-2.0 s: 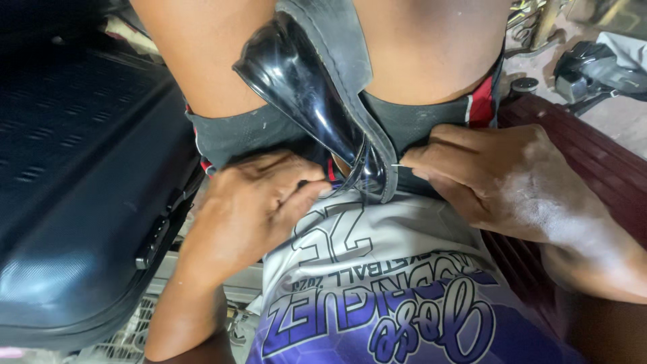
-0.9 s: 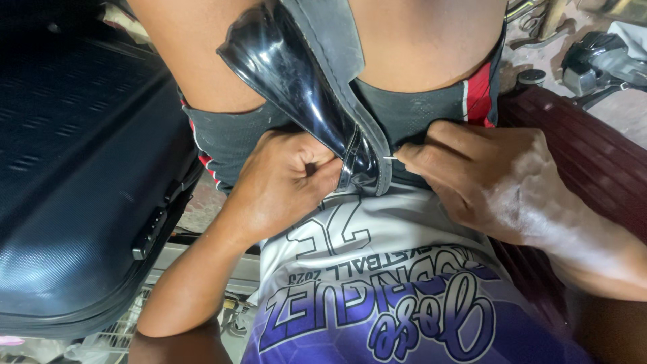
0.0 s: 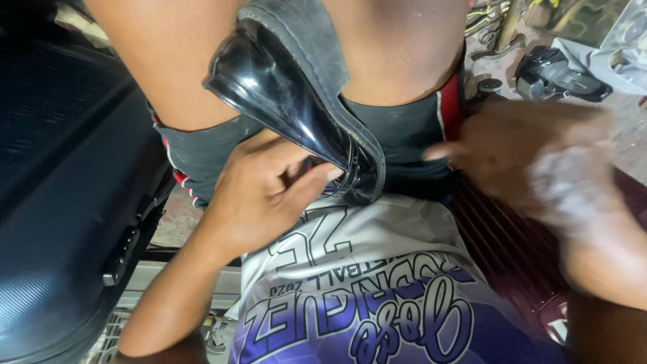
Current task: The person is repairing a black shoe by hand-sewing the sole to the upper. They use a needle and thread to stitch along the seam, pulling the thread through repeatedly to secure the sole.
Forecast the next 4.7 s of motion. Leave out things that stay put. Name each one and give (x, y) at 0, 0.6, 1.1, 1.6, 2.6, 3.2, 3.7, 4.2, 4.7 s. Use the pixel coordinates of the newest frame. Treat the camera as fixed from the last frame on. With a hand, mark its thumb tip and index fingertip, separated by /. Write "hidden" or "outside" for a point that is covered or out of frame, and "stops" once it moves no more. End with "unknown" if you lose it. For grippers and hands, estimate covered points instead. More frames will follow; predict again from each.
wooden-handled sewing awl: (403, 177) (411, 193) (416, 205) (432, 196) hidden (404, 182) (409, 180) stops
thin dark sewing thread: hidden hidden hidden hidden (390, 136) (300, 152) (228, 165) hidden hidden
left hand: (331, 170)/(329, 160) (379, 195)/(391, 173) (359, 194)/(369, 157) (383, 212)/(416, 129) (295, 184)/(306, 174) (329, 173)/(317, 168) (125, 140)/(100, 160) (335, 172)/(329, 153) (329, 168)/(315, 169)
right hand: (438, 163)/(509, 147) (417, 192)/(474, 180) (388, 215)/(388, 194) (393, 205)/(394, 190) (433, 187)/(417, 146) (351, 193)/(375, 139) (355, 186)/(376, 133) (354, 192)/(375, 134) (365, 198)/(388, 129)

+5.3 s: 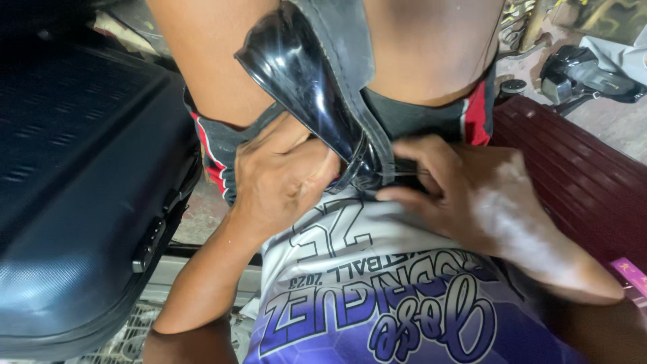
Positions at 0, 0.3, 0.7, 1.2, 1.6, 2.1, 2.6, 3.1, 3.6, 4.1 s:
wooden-handled sewing awl: (414, 174) hidden hidden hidden (418, 167) (410, 160) (406, 160) (414, 160) (451, 162) (416, 158)
thin dark sewing thread: hidden (462, 75) (442, 95) (417, 119) (399, 136) (399, 136) (363, 140) (322, 144) (276, 149) hidden
left hand: (339, 148)/(331, 151) (332, 164)/(330, 153) (348, 168)/(343, 158) (336, 178)/(337, 153) (369, 177)/(353, 152) (367, 179)/(338, 163) (370, 178)/(341, 161) (339, 177)/(324, 164) (201, 140)/(194, 129) (278, 184)/(274, 184)
right hand: (390, 196)/(401, 148) (466, 166)/(467, 170) (444, 161)/(442, 181) (494, 149)/(489, 155) (448, 169)/(423, 153) (441, 169)/(409, 147) (432, 163)/(410, 150) (415, 168)/(422, 157) (524, 159)/(501, 141) (404, 183)/(413, 147)

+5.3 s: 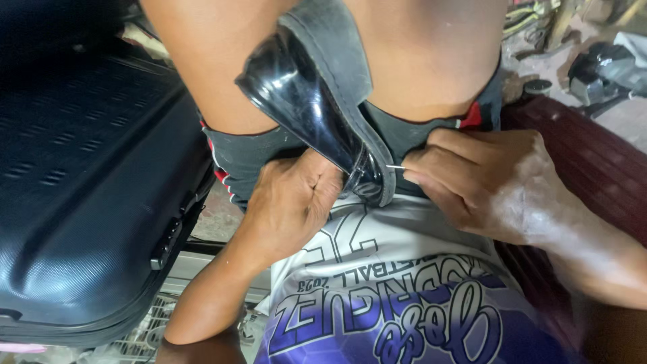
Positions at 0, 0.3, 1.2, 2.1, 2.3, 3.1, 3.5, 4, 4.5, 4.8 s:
glossy black shoe: (319, 101) (317, 97) (319, 98) (293, 79) (289, 51) (348, 51) (322, 86) (332, 103) (335, 103) (337, 99)
wooden-handled sewing awl: (412, 169) (411, 165) hidden hidden hidden hidden hidden (447, 176) (429, 174) (434, 171)
thin dark sewing thread: hidden hidden hidden hidden hidden hidden hidden (428, 134) (408, 167) hidden
left hand: (341, 166)/(340, 157) (349, 171)/(346, 167) (345, 165)/(344, 149) (402, 177)/(402, 153) (390, 156)/(395, 135) (438, 170)/(433, 75) (411, 204)/(409, 120) (356, 188)/(367, 160) (354, 176)/(351, 158) (311, 158)/(299, 154)
right hand: (411, 176)/(418, 168) (408, 171)/(413, 161) (458, 156)/(498, 155) (432, 177)/(481, 159) (420, 160)/(431, 120) unknown

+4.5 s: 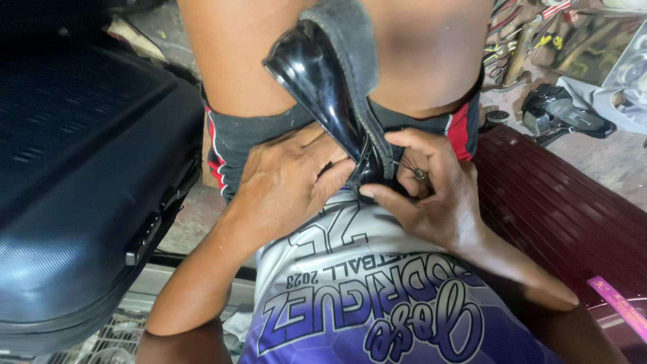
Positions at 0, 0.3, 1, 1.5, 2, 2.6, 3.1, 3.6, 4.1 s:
glossy black shoe: (336, 93) (336, 91) (353, 95) (343, 89) (348, 89) (337, 89) (338, 91) (334, 96) (329, 90)
wooden-handled sewing awl: (418, 174) (422, 171) (429, 174) (421, 169) (437, 180) (415, 170) hidden hidden hidden
thin dark sewing thread: (402, 160) hidden hidden hidden hidden hidden hidden hidden (410, 143)
left hand: (348, 168)/(347, 150) (310, 144)/(298, 138) (298, 168)/(301, 172) (281, 160)/(231, 172) (358, 160)/(340, 144) (338, 154)/(317, 168) (349, 164)/(341, 138) (352, 169)/(347, 157) (371, 175)/(345, 149)
right hand: (366, 189)/(396, 135) (369, 182)/(402, 130) (374, 179)/(406, 133) (367, 177)/(392, 134) (393, 204)/(420, 117) (404, 182)/(414, 169) (495, 136)/(481, 160) (421, 147)/(432, 166) (466, 158)/(449, 132)

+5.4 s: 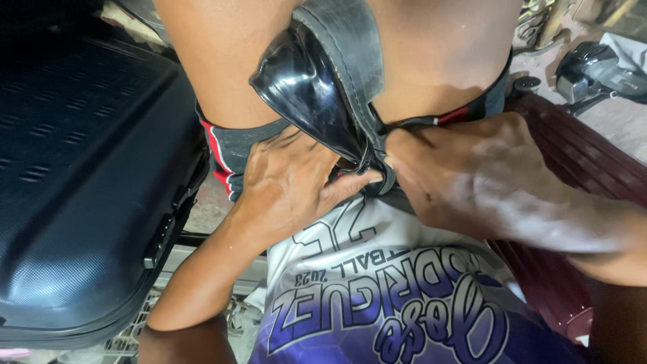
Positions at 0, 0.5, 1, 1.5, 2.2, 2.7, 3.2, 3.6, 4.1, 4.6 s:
wooden-handled sewing awl: hidden (451, 149) (426, 158) (412, 167) (419, 159) (423, 153) (436, 170) (450, 188) (485, 198) (440, 185)
thin dark sewing thread: hidden (280, 157) hidden hidden hidden hidden hidden hidden (415, 206) (403, 207)
left hand: (375, 182)/(350, 147) (174, 143)/(176, 150) (310, 189)/(298, 188) (333, 162)/(337, 147) (344, 167)/(329, 174) (342, 165)/(335, 157) (407, 204)/(400, 175) (384, 190)/(393, 173) (407, 229)/(423, 150) (405, 205)/(405, 133)
right hand: (402, 148)/(413, 158) (501, 171)/(495, 169) (446, 183)/(456, 153) (418, 174)/(427, 171) (396, 204)/(424, 166) (435, 173)/(480, 155) (449, 187)/(518, 181) (394, 210)/(417, 157) (442, 204)/(446, 203) (405, 190)/(411, 177)

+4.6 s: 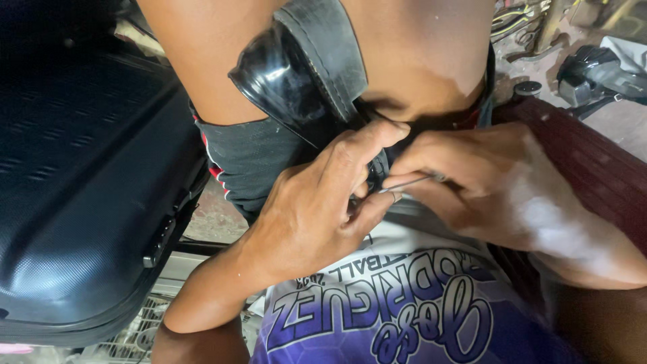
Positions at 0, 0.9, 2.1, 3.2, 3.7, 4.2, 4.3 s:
glossy black shoe: (311, 91) (307, 88) (322, 100) stops
wooden-handled sewing awl: (433, 177) hidden (414, 175) (410, 163) (416, 163) (489, 158) (509, 156)
thin dark sewing thread: (393, 196) (393, 190) (457, 89) (265, 141) (468, 71) (391, 153) (380, 154)
left hand: (397, 196)/(392, 121) (394, 191)/(384, 111) (342, 174)/(338, 153) (254, 166)/(229, 178) (339, 159)/(333, 151) (333, 164)/(330, 150) (342, 164)/(341, 143)
right hand: (397, 182)/(402, 168) (478, 140)/(469, 135) (362, 194)/(390, 133) (365, 186)/(391, 111) (386, 209)/(406, 131) (442, 160)/(448, 172) (437, 166)/(444, 182)

